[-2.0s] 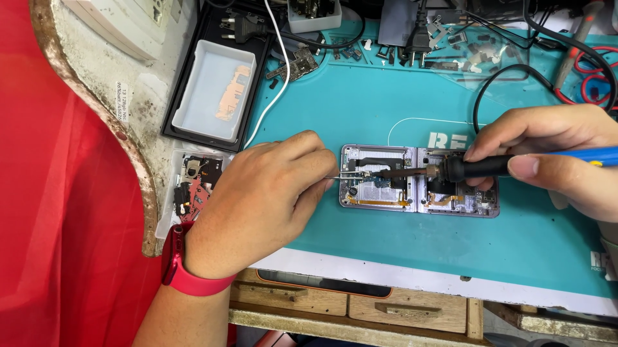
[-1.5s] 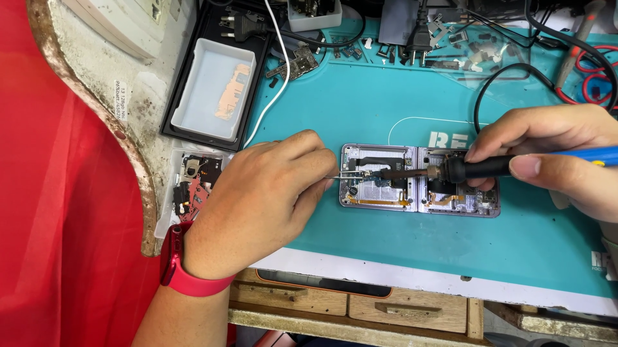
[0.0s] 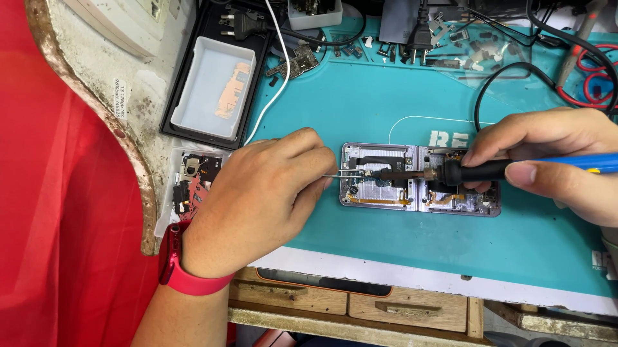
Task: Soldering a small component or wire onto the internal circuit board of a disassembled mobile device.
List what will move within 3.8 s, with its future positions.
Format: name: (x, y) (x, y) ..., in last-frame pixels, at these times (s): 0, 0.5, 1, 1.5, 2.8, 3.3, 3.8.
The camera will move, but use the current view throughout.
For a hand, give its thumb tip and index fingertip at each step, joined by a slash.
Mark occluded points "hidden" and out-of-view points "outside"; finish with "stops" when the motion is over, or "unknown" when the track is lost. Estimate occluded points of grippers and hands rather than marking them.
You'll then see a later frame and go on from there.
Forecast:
right hand: (507, 169)/(474, 164) (515, 160)/(476, 157) (511, 157)/(472, 154) (511, 155)/(474, 153) (512, 160)/(474, 158) stops

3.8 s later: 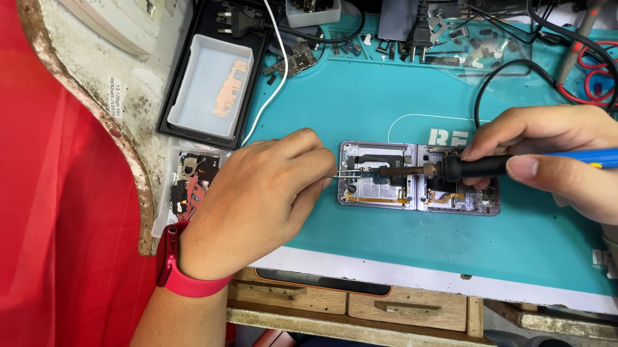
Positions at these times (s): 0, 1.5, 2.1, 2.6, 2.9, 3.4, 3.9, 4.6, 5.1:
blue and black soldering iron: (496, 166) (496, 166) (494, 168) (494, 169) (494, 170) (495, 170) (493, 170) (495, 168) (494, 180)
right hand: (511, 162)/(472, 157) (509, 162)/(470, 159) (506, 165)/(470, 161) (505, 166)/(469, 160) (505, 168)/(470, 163) (508, 168)/(470, 162) (503, 168)/(470, 163) (508, 168)/(470, 161) (506, 182)/(472, 172)

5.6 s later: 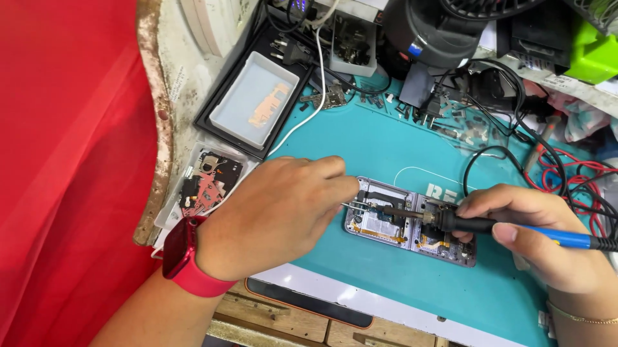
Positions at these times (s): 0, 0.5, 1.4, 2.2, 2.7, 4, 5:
blue and black soldering iron: (486, 227) (493, 218) (496, 216) (496, 216) (500, 217) (492, 218) (493, 219)
right hand: (498, 227)/(467, 216) (501, 218)/(473, 212) (507, 215)/(476, 209) (508, 217)/(475, 209) (510, 216)/(478, 207) (503, 219)/(472, 209) (503, 219)/(472, 209)

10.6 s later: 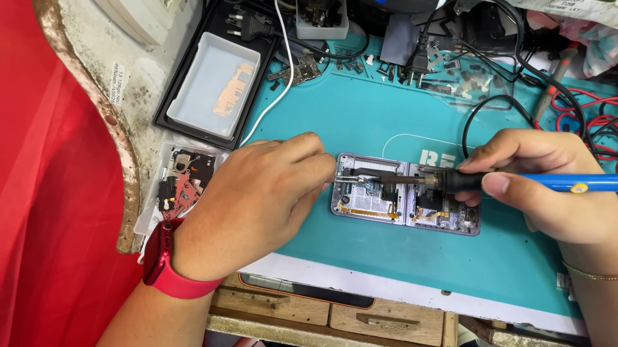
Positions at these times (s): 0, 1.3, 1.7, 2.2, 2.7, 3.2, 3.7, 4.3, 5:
blue and black soldering iron: (485, 181) (480, 186) (482, 187) (485, 186) (480, 191) (484, 190) (484, 193) (479, 194) (479, 193)
right hand: (485, 180)/(472, 173) (481, 188)/(463, 177) (483, 188)/(465, 179) (488, 186)/(470, 174) (479, 193)/(460, 180) (485, 193)/(465, 179) (485, 196)/(466, 182) (475, 198)/(460, 186) (477, 198)/(459, 185)

